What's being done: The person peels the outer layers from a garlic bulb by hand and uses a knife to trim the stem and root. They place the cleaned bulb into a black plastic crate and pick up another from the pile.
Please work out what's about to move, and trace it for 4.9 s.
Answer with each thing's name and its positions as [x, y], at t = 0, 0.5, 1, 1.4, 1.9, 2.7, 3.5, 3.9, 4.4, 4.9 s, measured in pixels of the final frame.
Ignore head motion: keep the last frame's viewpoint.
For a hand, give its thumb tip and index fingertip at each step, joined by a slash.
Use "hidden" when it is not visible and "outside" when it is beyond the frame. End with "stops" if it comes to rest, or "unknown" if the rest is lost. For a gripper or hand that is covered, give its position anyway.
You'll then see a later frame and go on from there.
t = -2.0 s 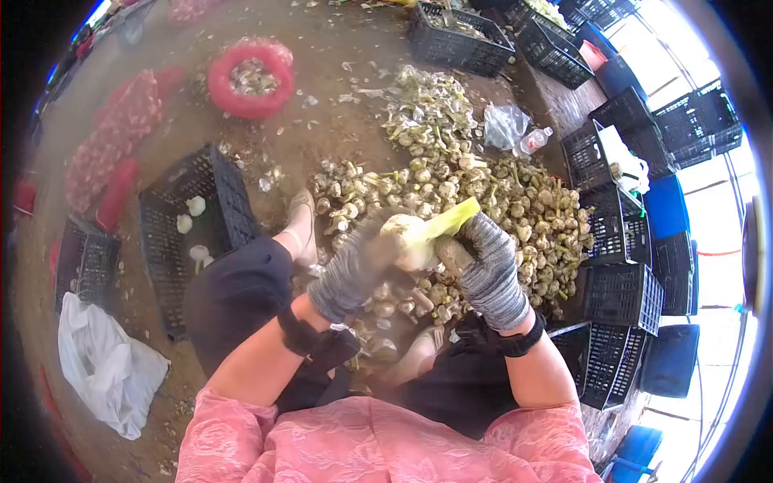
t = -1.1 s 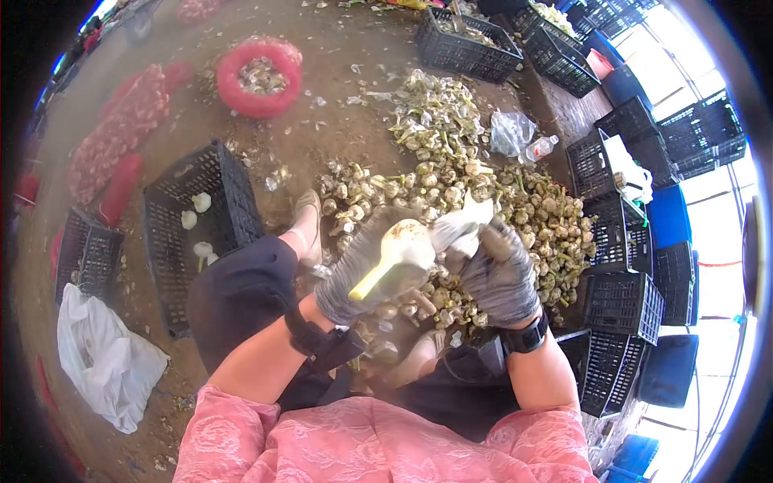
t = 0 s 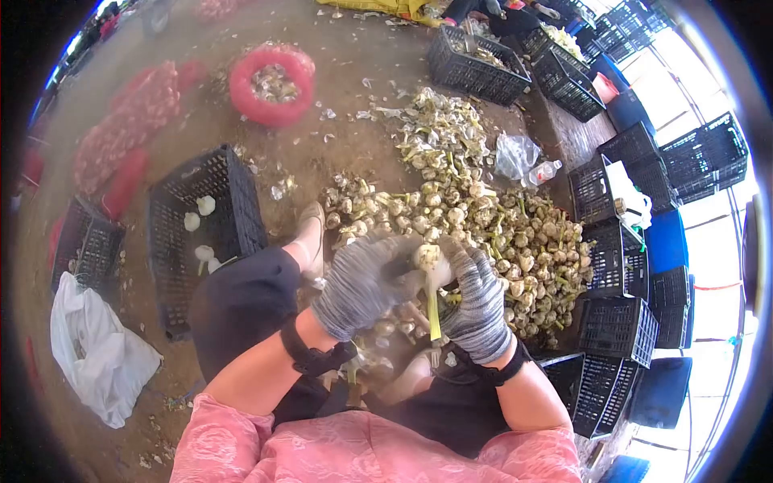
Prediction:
garlic bulb with long green stem: [431, 264] [429, 273] [427, 279] [435, 261] [473, 249] [407, 253] [400, 244] [403, 247] [410, 256] [404, 256]
left hand: [418, 274]/[418, 244] [426, 286]/[423, 247] [411, 270]/[411, 253] [398, 246]/[405, 244] [412, 291]/[410, 271] [425, 288]/[405, 229] [411, 274]/[401, 228] [404, 283]/[412, 244] [410, 291]/[415, 230] [419, 294]/[416, 231]
right hand: [424, 293]/[447, 242] [439, 291]/[437, 245] [434, 298]/[432, 250] [441, 286]/[447, 236] [499, 265]/[478, 223] [416, 264]/[429, 251] [447, 259]/[446, 255] [432, 279]/[449, 232] [435, 285]/[444, 259] [457, 262]/[457, 259]

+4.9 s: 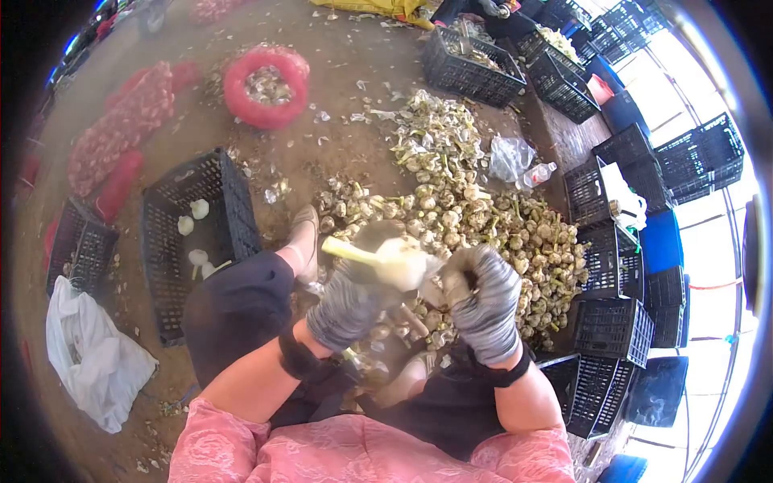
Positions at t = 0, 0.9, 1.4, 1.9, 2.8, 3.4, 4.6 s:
garlic bulb with long green stem: [400, 263] [393, 281] [357, 267] hidden hidden hidden hidden
left hand: [415, 302]/[411, 237] [387, 280]/[418, 240] [378, 263]/[399, 236] [172, 182]/[191, 170] [403, 163]/[409, 176] [427, 149]/[432, 163] [415, 161]/[411, 174]
right hand: [453, 269]/[453, 266] [441, 270]/[437, 259] [390, 304]/[386, 289] [421, 342]/[414, 334] [458, 250]/[465, 245] [432, 221]/[444, 216] [468, 254]/[467, 250]

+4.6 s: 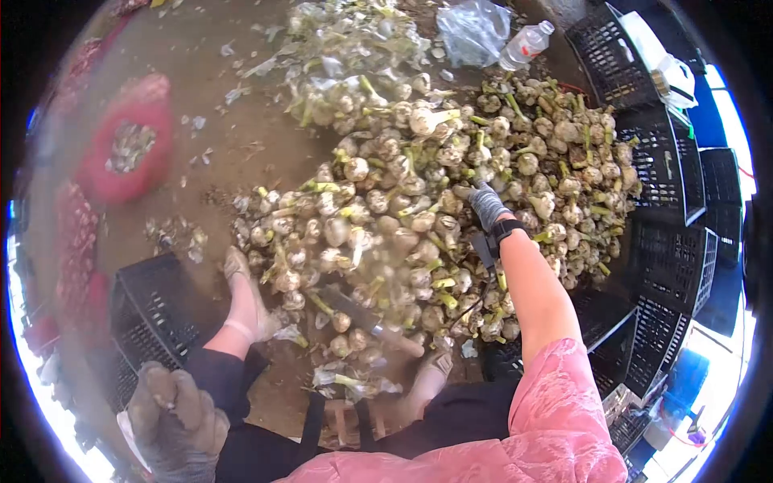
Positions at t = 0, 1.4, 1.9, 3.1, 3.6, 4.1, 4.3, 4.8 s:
garlic bulb with short pale stem: hidden hidden [193, 460] outside outside outside outside outside
left hand: [142, 389]/[161, 399] [152, 447]/[173, 441] outside/[161, 431] outside outside outside/[198, 474] outside outside
right hand: [456, 209]/[456, 197] [427, 209]/[434, 196] [212, 462]/[179, 407] outside outside outside outside outside

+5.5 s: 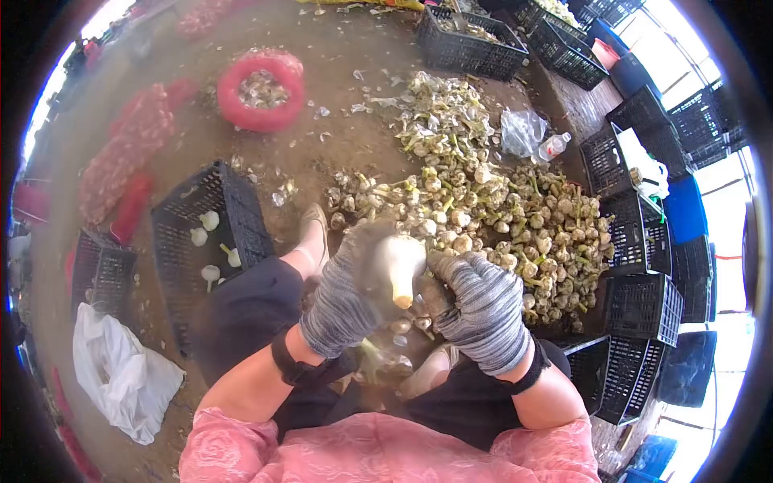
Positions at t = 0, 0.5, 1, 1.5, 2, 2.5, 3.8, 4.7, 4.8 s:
garlic bulb with short pale stem: [400, 261] [401, 279] [369, 252] [375, 277] [188, 183] hidden [208, 241] stops
garlic bulb with yellow-green stem: hidden hidden hidden hidden [389, 289] [389, 289] [381, 277] [352, 239] [353, 236]
cleaver knife with wooden handle: [424, 304] [424, 304] [424, 304] [413, 295] [402, 286] [407, 284] [422, 239] [497, 250] [496, 249]
left hand: [415, 296]/[394, 227] [397, 299]/[416, 240] [342, 242]/[380, 231] [372, 269]/[430, 241] [170, 198]/[191, 178] [179, 182]/[197, 161] [299, 189]/[314, 184] [334, 200]/[359, 209] [347, 200]/[362, 207]
right hand: [431, 281]/[434, 269] [463, 247]/[463, 236] [465, 239]/[455, 230] [414, 291]/[413, 267] [423, 320]/[416, 310] [433, 312]/[436, 303] [379, 293]/[388, 278] [495, 269]/[505, 268] [504, 268]/[507, 270]

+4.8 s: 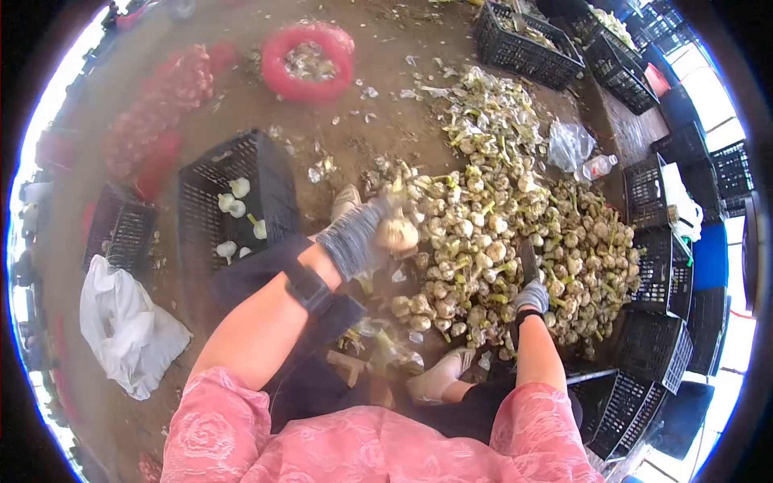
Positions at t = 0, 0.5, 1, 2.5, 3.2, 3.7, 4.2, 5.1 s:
garlic bulb with yellow-green stem: [396, 233] [394, 224] [364, 201] [350, 161] [314, 154] [307, 170] [437, 274] [440, 298]
cleaver knife with wooden handle: [529, 263] [530, 268] [428, 156] [333, 202] [330, 191] [476, 190] hidden hidden
left hand: [392, 191]/[406, 200] [396, 200]/[403, 194] [372, 188]/[372, 176] [355, 158]/[373, 158] [342, 165]/[352, 151] [367, 200]/[348, 153] [439, 274]/[449, 177] [449, 313]/[453, 240]
right hand: [532, 283]/[535, 285] [517, 301]/[532, 296] [446, 223]/[449, 199] [424, 221]/[423, 196] [422, 193]/[418, 176] [494, 225]/[507, 216] [507, 260]/[514, 252] [461, 279]/[457, 256]

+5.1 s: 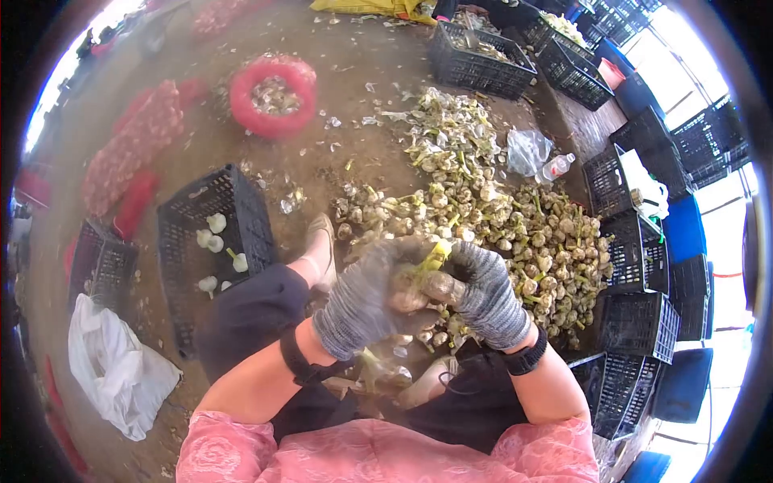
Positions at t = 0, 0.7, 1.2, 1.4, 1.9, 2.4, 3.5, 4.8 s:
garlic bulb with yellow-green stem: [409, 287] [401, 286] [396, 287] [395, 289] [395, 288] [392, 239] [385, 245] [399, 275]
left hand: [424, 312]/[419, 247] [426, 318]/[415, 238] [414, 307]/[403, 227] [416, 310]/[405, 232] [418, 319]/[401, 232] [400, 264]/[388, 207] [390, 284]/[384, 206] [396, 307]/[414, 242]
right hand: [429, 277]/[423, 259] [422, 289]/[428, 268] [418, 285]/[414, 261] [416, 287]/[417, 261] [421, 287]/[420, 267] [435, 281]/[434, 258] [413, 367]/[399, 336] [443, 278]/[442, 255]

